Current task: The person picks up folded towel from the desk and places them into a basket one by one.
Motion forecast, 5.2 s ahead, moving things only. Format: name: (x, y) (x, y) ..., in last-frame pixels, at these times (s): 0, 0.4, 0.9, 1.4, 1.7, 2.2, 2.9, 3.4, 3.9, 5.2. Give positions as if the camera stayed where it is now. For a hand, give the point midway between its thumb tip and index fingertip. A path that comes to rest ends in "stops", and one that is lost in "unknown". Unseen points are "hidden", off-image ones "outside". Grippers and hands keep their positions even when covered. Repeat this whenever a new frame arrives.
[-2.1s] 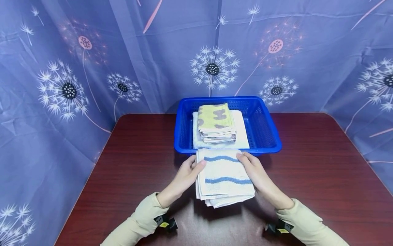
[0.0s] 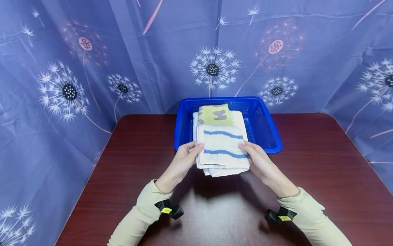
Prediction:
stack of folded white towels with blue stripes: (223, 149) (222, 144) (221, 139) (221, 134) (221, 130) (220, 124) (220, 119) (219, 115) (217, 112) (215, 114)
left hand: (208, 144) (208, 140) (207, 135) (208, 133) (207, 129) (207, 126) (208, 123) (208, 120) (209, 117) (201, 121)
right hand: (237, 144) (237, 139) (236, 136) (237, 130) (239, 126) (236, 124) (236, 119) (235, 116) (236, 115) (237, 118)

